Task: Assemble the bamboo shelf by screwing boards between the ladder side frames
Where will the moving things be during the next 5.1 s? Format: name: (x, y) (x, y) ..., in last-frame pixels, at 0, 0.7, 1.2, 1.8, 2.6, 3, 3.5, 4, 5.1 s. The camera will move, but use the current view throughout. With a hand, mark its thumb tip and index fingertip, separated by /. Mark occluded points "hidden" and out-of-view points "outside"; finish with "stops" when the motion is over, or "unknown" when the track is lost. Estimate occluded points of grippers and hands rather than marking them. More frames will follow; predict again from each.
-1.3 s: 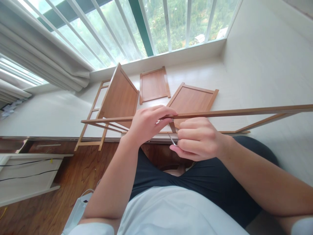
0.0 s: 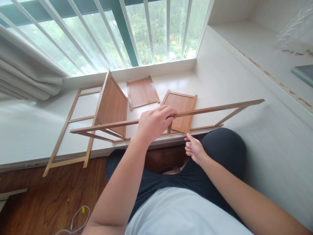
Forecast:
bamboo shelf board: (179, 110) (177, 100) (170, 91) (176, 82) (170, 84) stops
bamboo ladder side frame: (171, 120) (171, 120) (173, 119) (174, 118) (177, 116) stops
left hand: (171, 117)/(175, 114) (171, 117)/(174, 116) (171, 118)/(174, 116) (171, 117)/(172, 115) (171, 119)/(173, 119) (171, 119)/(172, 120) (171, 119)/(173, 120) (172, 118)/(173, 119) (172, 118)/(176, 109)
right hand: (186, 132)/(187, 139) (189, 121)/(192, 129) (183, 102)/(188, 111) (170, 95)/(170, 105) (166, 99)/(169, 111) (169, 98)/(172, 111) (168, 101)/(173, 112) (170, 100)/(173, 113) (174, 100)/(172, 110)

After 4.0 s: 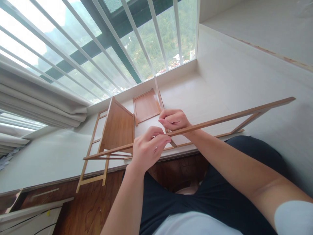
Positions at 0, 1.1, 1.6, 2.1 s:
left hand: (166, 139)/(169, 141) (167, 139)/(169, 129) stops
right hand: (160, 122)/(169, 131) (164, 121)/(167, 130) (169, 112)/(170, 115) (168, 122)/(171, 127)

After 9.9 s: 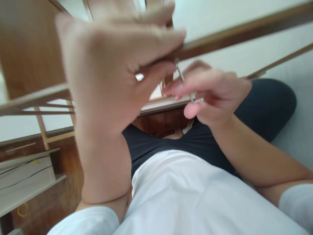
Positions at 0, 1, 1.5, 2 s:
bamboo shelf board: (165, 23) outside (149, 21) (149, 21)
bamboo ladder side frame: (183, 54) (166, 71) (165, 70) (160, 73)
left hand: (162, 63)/(162, 43) (161, 69)/(175, 53) (160, 71)/(178, 27) (112, 147)/(113, 143)
right hand: (185, 111)/(172, 88) (198, 39)/(188, 75) (193, 30)/(189, 68) (191, 56)/(194, 85)

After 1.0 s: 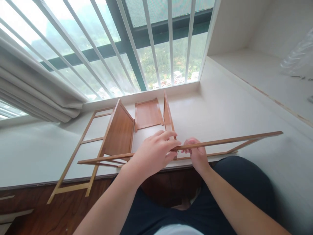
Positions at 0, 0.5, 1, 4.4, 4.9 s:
left hand: (176, 153)/(181, 147) (175, 153)/(181, 139) (127, 205)/(128, 201) unknown
right hand: (190, 139)/(189, 151) (188, 135)/(189, 147) (189, 144)/(194, 157) (241, 155)/(248, 168) (225, 163)/(225, 165)

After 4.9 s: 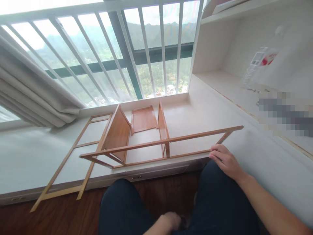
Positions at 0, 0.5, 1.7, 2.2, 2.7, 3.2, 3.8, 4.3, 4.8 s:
bamboo shelf board: (163, 127) (163, 127) (163, 127) (163, 127) (160, 119) stops
metal hex key: hidden hidden (185, 159) (181, 157) (172, 149) (171, 151) (170, 147) (172, 150) (173, 147)
right hand: (209, 155)/(209, 158) (191, 177)/(189, 178) (176, 160)/(172, 160) (178, 158)/(173, 156) (175, 157)/(171, 156) (175, 160)/(171, 159) (173, 157)/(170, 156) (174, 158)/(172, 158) (172, 156)/(173, 155)

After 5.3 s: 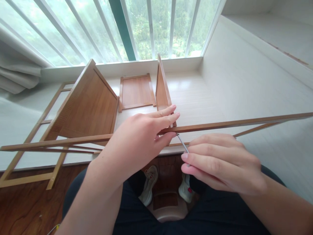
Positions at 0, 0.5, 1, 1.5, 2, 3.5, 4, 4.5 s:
bamboo shelf board: (163, 91) (163, 92) (162, 95) (163, 93) (163, 92) (159, 88) (155, 87) (158, 88)
metal hex key: (183, 145) (182, 145) (183, 145) (182, 145) (182, 147) (182, 139) stops
right hand: (182, 167)/(185, 166) (178, 165)/(182, 165) (182, 160)/(185, 166) (182, 163)/(185, 168) (181, 165)/(194, 165) (178, 147)/(173, 161) (183, 136)/(189, 159) (182, 143)/(190, 147)

